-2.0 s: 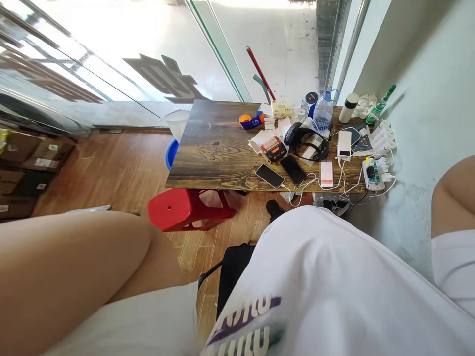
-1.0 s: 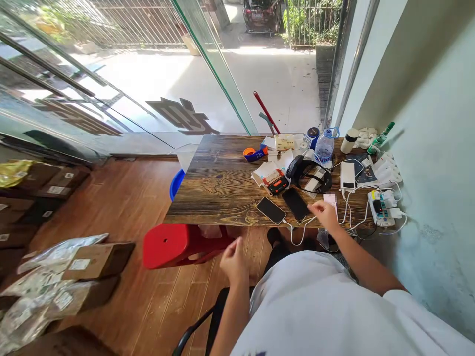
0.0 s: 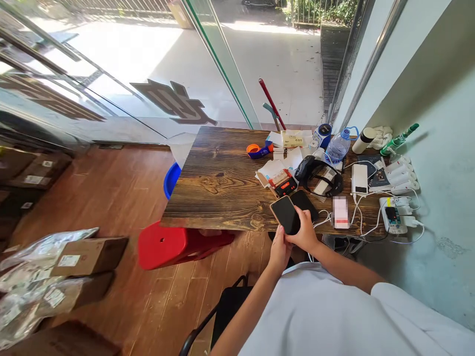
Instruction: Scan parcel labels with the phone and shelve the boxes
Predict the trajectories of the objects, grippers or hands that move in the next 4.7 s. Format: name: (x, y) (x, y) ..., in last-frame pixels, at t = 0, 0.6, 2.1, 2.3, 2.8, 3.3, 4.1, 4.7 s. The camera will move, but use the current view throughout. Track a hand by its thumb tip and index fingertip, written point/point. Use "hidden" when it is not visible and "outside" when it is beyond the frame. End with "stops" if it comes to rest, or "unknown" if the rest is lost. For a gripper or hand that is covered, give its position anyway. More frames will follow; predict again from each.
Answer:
smartphone: (286, 215) (287, 209) (255, 229) (262, 230) (309, 228) (302, 239) (245, 251) (204, 260)
white charging cable: (321, 222) (319, 224) (320, 215) (299, 198) (312, 198) stops
left hand: (283, 225)/(287, 221) (279, 215)/(283, 208) (242, 249)/(253, 227) (249, 253)/(264, 228) (305, 246)/(313, 226) (293, 258)/(298, 234) (192, 294)/(233, 256) (103, 308)/(173, 260)
right hand: (283, 235)/(292, 207) (299, 239)/(297, 242) (315, 173)/(319, 169) (312, 201)/(316, 214) (324, 252)/(314, 231) (311, 235)/(302, 244) (221, 305)/(232, 254) (171, 272)/(177, 264)

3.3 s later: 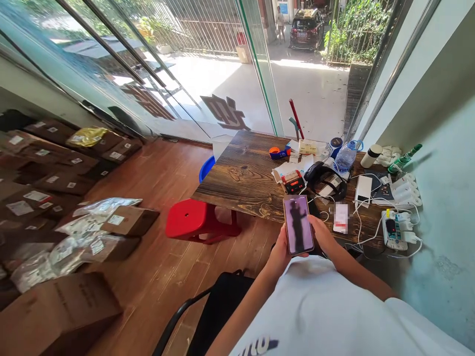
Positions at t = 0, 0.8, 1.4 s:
smartphone: (298, 224) (237, 221) (193, 218)
left hand: (286, 225)/(295, 214) (214, 223)/(243, 215) (163, 217)/(204, 206)
right hand: (304, 214)/(297, 222) (228, 242)/(242, 214) (204, 209)/(205, 211)

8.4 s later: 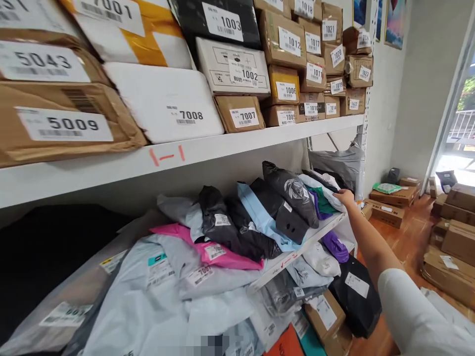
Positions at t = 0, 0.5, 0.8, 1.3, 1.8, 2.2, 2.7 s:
right hand: (335, 192)/(338, 191) (335, 193)/(338, 193) (339, 228)/(340, 232) unknown

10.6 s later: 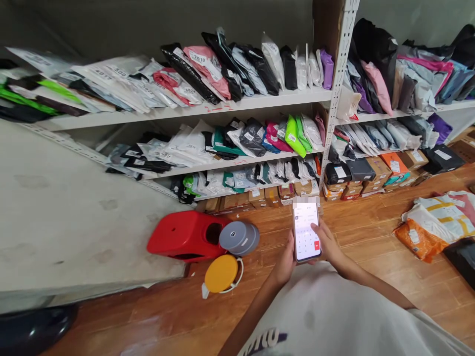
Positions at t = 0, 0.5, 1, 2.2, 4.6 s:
smartphone: (307, 229) (305, 230) (306, 229) (306, 234) (338, 193)
left hand: (294, 232)/(303, 222) (303, 240)/(301, 220) (301, 257)/(304, 218) (300, 238)/(304, 225) (319, 168)/(315, 170)
right hand: (309, 225)/(306, 222) (314, 236)/(306, 222) (315, 238)/(307, 223) (310, 234)/(306, 227) (338, 193)/(342, 196)

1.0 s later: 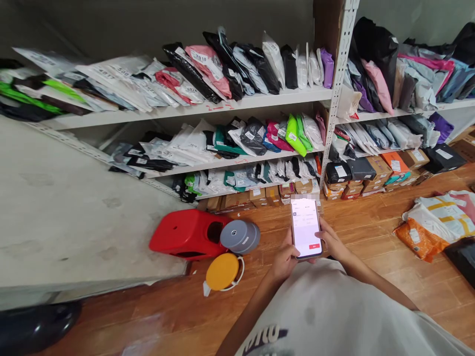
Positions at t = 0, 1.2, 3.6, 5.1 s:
smartphone: (306, 226) (306, 231) (338, 191) (321, 163)
left hand: (300, 253)/(304, 216) (300, 235)/(304, 223) (319, 167)/(315, 169) (302, 174)/(295, 180)
right hand: (315, 235)/(306, 220) (310, 232)/(306, 225) (338, 191)/(342, 194) (329, 158)/(316, 161)

